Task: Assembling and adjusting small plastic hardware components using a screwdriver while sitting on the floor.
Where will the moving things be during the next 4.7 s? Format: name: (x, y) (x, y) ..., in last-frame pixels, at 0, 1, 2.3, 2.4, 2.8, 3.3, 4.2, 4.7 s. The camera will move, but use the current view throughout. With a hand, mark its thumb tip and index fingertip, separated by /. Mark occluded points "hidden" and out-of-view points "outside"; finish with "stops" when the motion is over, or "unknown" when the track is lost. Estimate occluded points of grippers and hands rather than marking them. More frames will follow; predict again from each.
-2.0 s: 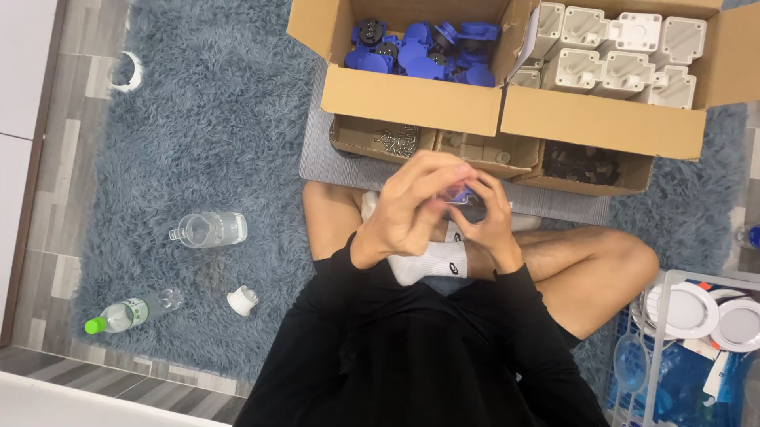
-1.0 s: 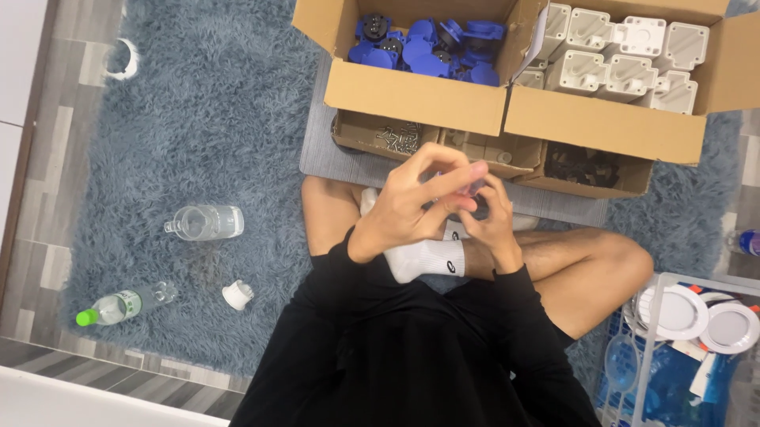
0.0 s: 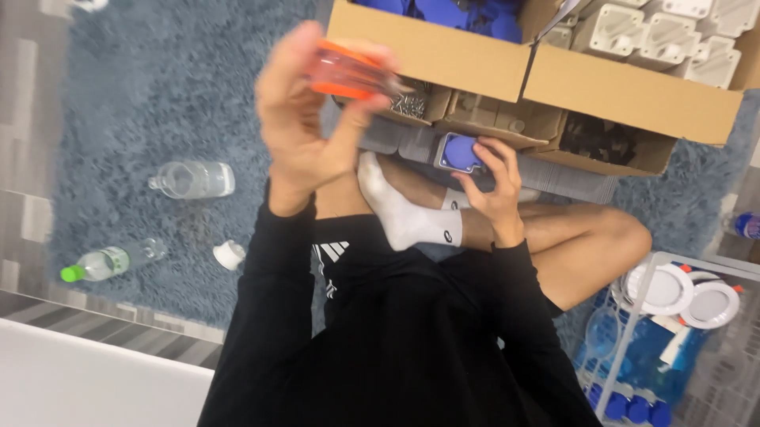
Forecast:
orange-handled screwdriver: (362, 76) (342, 99) (371, 167) (372, 165) (372, 165) (372, 162) (350, 153) (355, 123)
left hand: (388, 96)/(310, 35) (350, 105)/(294, 97) (370, 172)/(311, 129) (369, 171)/(307, 128) (369, 170)/(307, 128) (370, 166)/(308, 124) (350, 159)/(270, 120) (367, 131)/(289, 84)
right hand: (453, 173)/(477, 146) (453, 173)/(476, 147) (456, 198)/(462, 183) (456, 198)/(463, 184) (466, 194)/(469, 189) (462, 195)/(465, 191) (442, 171)/(446, 159) (432, 162)/(440, 157)

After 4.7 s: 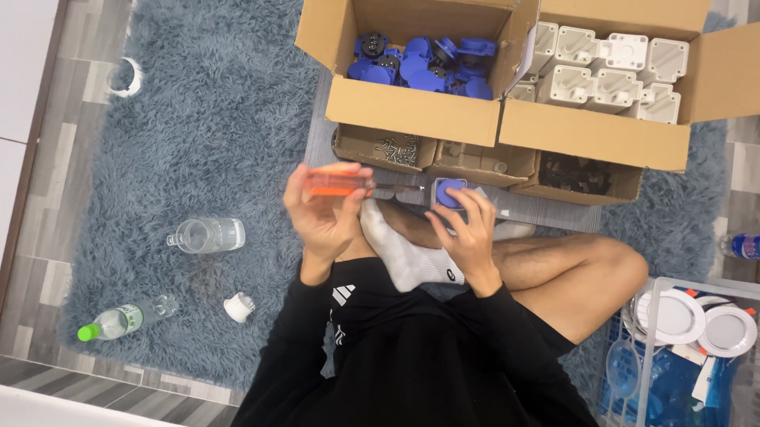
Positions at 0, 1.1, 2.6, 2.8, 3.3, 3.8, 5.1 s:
orange-handled screwdriver: (354, 184) (442, 154) (450, 153) (449, 158) (445, 160) (446, 160) (453, 155)
left hand: (365, 189)/(299, 159) (461, 177)/(447, 121) (449, 154)/(469, 121) (468, 171)/(466, 131) (465, 167)/(465, 130) (465, 168)/(465, 131) (456, 163)/(472, 126)
right hand: (427, 210)/(433, 206) (442, 210)/(450, 213) stops

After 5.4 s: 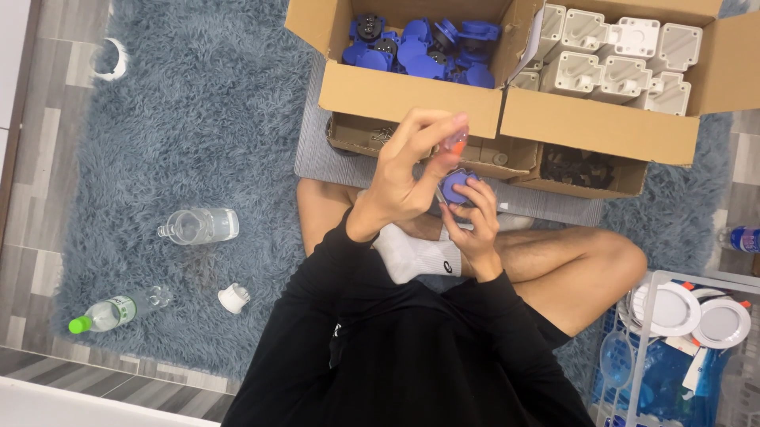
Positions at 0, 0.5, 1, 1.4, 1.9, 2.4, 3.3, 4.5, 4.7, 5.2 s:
orange-handled screwdriver: (455, 146) (454, 150) (456, 153) (458, 158) (461, 162) (463, 160) (458, 154) (462, 146) (461, 146) (460, 155)
left hand: (458, 156)/(468, 114) (450, 155)/(466, 116) (455, 160)/(469, 122) (465, 174)/(475, 133) (467, 176)/(479, 134) (466, 172)/(478, 133) (473, 167)/(471, 126) (474, 161)/(476, 117) (461, 157)/(481, 116) (457, 161)/(484, 125)

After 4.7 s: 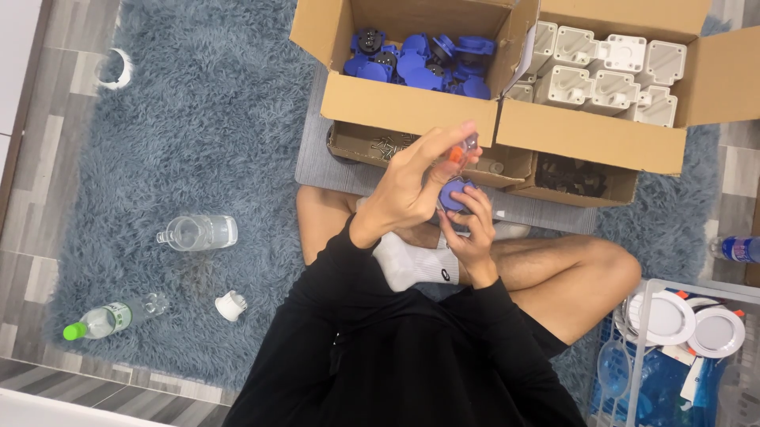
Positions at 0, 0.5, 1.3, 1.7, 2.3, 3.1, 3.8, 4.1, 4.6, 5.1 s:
orange-handled screwdriver: (460, 152) (459, 161) (455, 157) (451, 162) (452, 164) (420, 301) (442, 255) (443, 267) (433, 223) (433, 223)
white socket box with blue cap: (455, 195) (455, 194) (455, 194) (455, 195) (454, 195) (453, 196) (469, 231) (465, 256) (438, 257) (444, 251)
left hand: (460, 162)/(478, 123) (455, 166)/(480, 132) (462, 167)/(469, 127) (463, 171)/(460, 129) (455, 172)/(459, 134) (423, 277)/(443, 267) (434, 249)/(446, 250) (427, 260)/(436, 259) (416, 239)/(432, 236) (440, 272)/(438, 230)
right hand: (439, 210)/(448, 213) (438, 209)/(448, 212) (439, 210)/(448, 214) (439, 209)/(448, 214) (440, 210)/(449, 214) (445, 213)/(456, 208) (465, 236)/(496, 208) (467, 261)/(488, 232) (434, 274)/(451, 236) (447, 262)/(454, 235)

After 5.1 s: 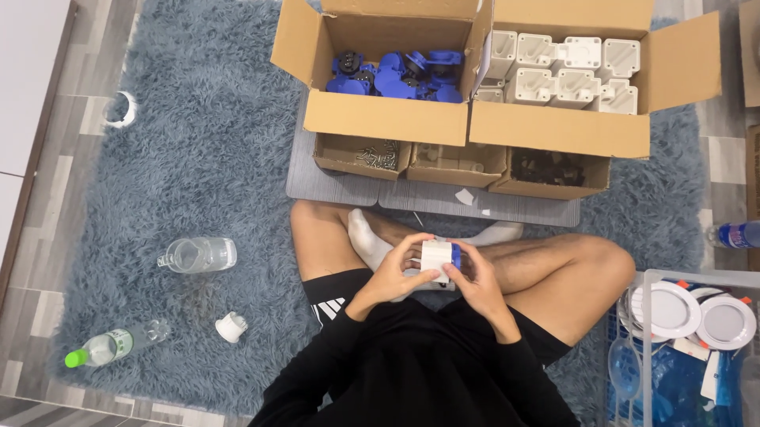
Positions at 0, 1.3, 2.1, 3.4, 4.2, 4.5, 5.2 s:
left hand: (438, 277)/(433, 236) (433, 266)/(432, 237) (436, 272)/(433, 242) (428, 264)/(425, 240) (434, 275)/(431, 245) (439, 283)/(434, 243) (436, 276)/(434, 247)
right hand: (444, 268)/(449, 241) (438, 270)/(443, 241) (441, 265)/(442, 239) (426, 285)/(437, 250) (436, 278)/(438, 249) (444, 271)/(445, 246) (441, 268)/(441, 240)

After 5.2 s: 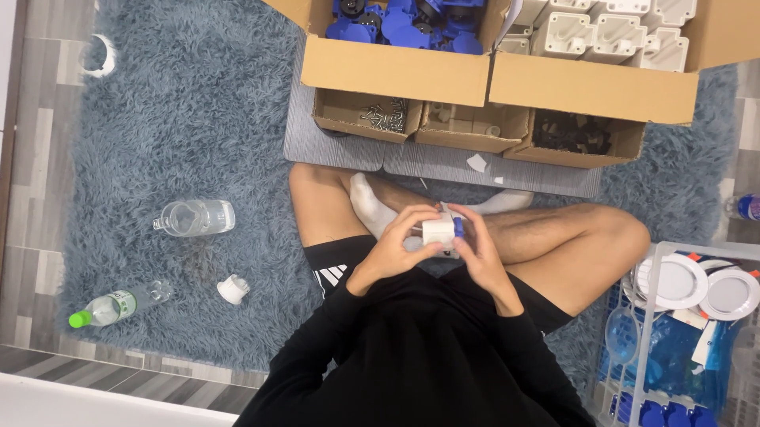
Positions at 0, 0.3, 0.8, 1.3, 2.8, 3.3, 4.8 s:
white socket box with blue cap: (442, 230) (442, 230) (442, 227) (475, 242) hidden hidden hidden
left hand: (441, 246)/(441, 215) (444, 251)/(438, 207) (440, 244)/(438, 207) (462, 267)/(463, 225) (430, 241)/(435, 226) (408, 113)/(413, 83) outside
right hand: (447, 238)/(448, 207) (444, 242)/(453, 208) (446, 243)/(450, 210) (483, 251)/(487, 223) unknown

